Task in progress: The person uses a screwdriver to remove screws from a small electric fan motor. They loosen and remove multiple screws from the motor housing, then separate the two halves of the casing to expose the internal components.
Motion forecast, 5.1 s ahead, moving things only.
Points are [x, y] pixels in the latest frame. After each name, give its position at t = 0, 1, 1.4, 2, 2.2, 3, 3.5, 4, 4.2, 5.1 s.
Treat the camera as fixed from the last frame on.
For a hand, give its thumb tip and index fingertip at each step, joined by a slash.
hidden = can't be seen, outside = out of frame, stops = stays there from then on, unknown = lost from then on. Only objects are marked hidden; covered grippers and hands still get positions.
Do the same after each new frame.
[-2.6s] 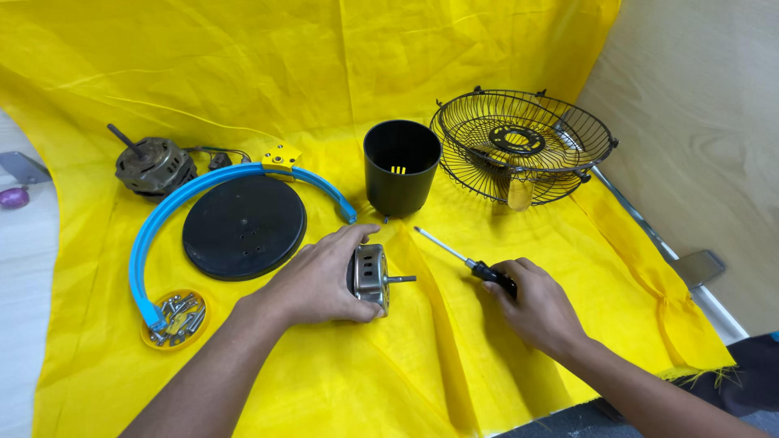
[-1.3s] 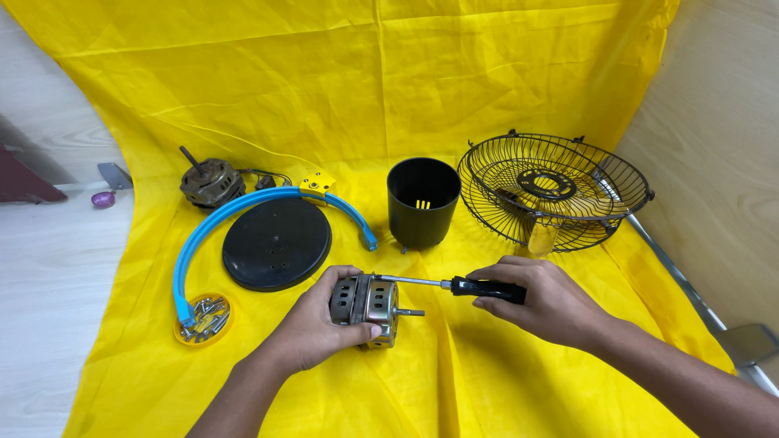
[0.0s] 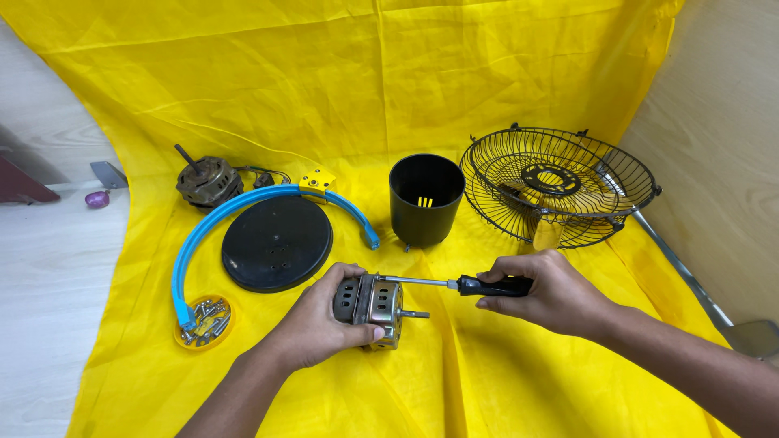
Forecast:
right hand: [484, 308]/[483, 282] [492, 309]/[472, 291] [506, 288]/[481, 282] [510, 303]/[504, 292] [523, 281]/[515, 283] [529, 280]/[528, 270] [537, 268]/[526, 283] [550, 256]/[521, 273] [531, 270]/[520, 260] [542, 268]/[532, 255]

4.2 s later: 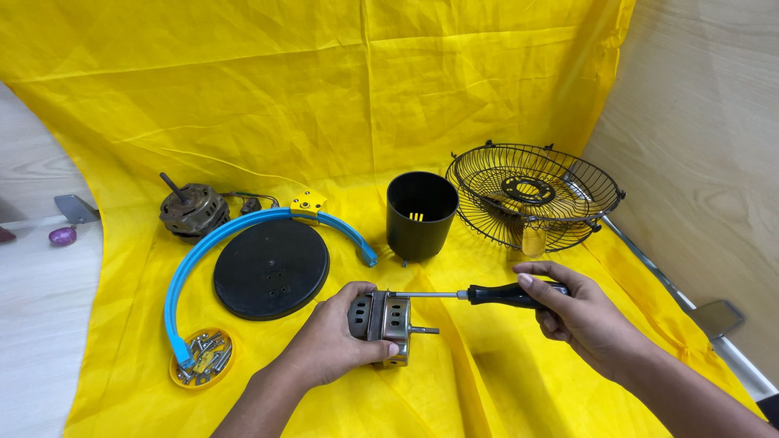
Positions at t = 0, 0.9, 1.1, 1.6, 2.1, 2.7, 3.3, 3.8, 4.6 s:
right hand: [526, 279]/[514, 271] [536, 277]/[525, 265] [534, 273]/[519, 279] [542, 266]/[520, 273] [548, 258]/[521, 270] [544, 260]/[521, 276] [533, 261]/[529, 278] [530, 283]/[524, 263] [536, 259]/[522, 274]

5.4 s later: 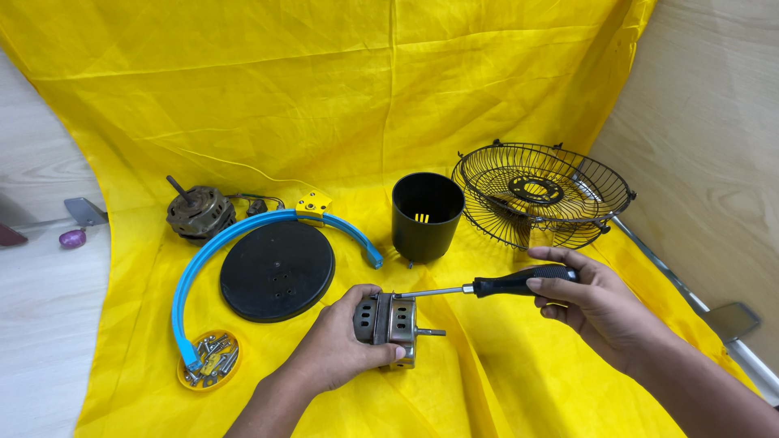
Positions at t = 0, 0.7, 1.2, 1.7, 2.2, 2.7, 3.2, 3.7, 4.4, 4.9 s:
right hand: [539, 282]/[532, 255] [554, 266]/[532, 258] [536, 285]/[532, 258] [549, 281]/[543, 303] [554, 258]/[548, 267] [543, 284]/[535, 259] [542, 267]/[534, 280] [548, 265]/[523, 298] [537, 263]/[523, 281] [550, 254]/[526, 272]

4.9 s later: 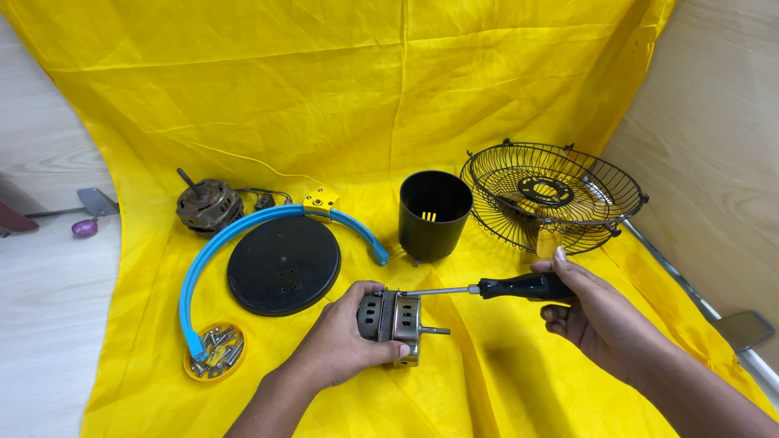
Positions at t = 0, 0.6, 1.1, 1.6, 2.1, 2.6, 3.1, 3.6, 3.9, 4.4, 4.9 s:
black-handled screwdriver: [487, 288] [487, 294] [487, 295] [487, 288] [487, 286] [487, 291] [485, 292] [484, 307] [484, 292] stops
right hand: [559, 256]/[534, 273] [550, 267]/[533, 274] [552, 258]/[536, 295] [551, 277]/[543, 266] [556, 274]/[548, 269] [547, 285]/[539, 259] [552, 275]/[541, 264] [545, 290]/[525, 303] [543, 287]/[539, 262] [548, 274]/[534, 298] [548, 285]/[541, 272]

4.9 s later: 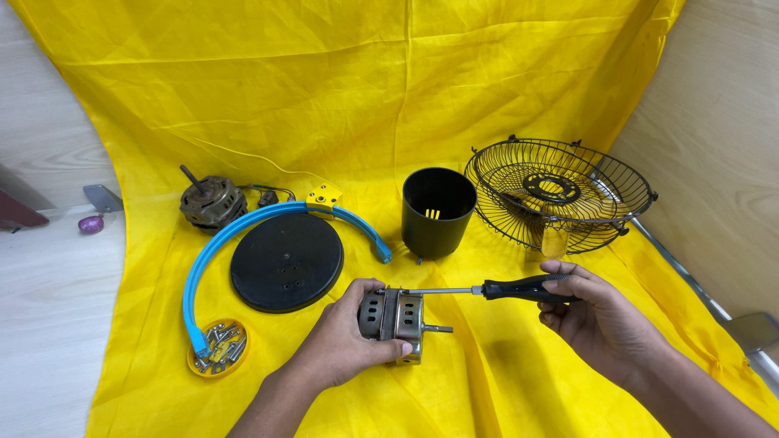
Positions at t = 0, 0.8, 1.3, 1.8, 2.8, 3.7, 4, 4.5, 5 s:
right hand: [555, 282]/[547, 268] [561, 264]/[549, 286] [553, 271]/[548, 275] [555, 281]/[546, 271] [555, 269]/[544, 274] [556, 276]/[549, 267] [554, 287]/[549, 266] [552, 281]/[554, 255] [555, 258]/[548, 254]

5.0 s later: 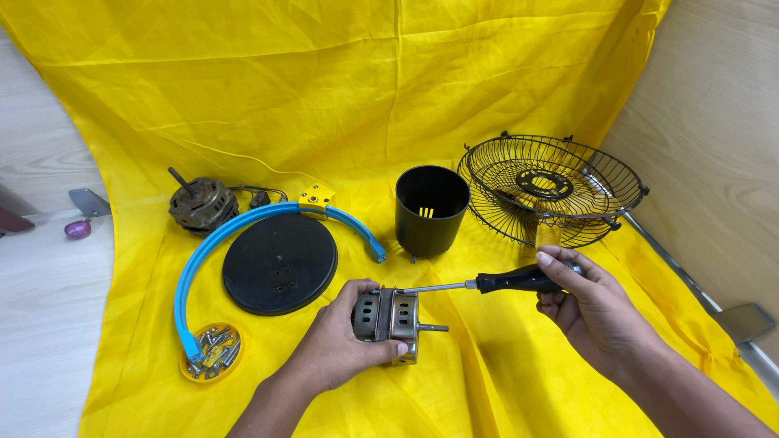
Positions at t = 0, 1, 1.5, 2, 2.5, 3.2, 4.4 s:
right hand: [549, 257]/[542, 252] [552, 252]/[549, 245] [558, 249]/[543, 255] [556, 244]/[533, 258] [548, 258]/[550, 246] [546, 256]/[549, 242] [556, 271]/[543, 256]

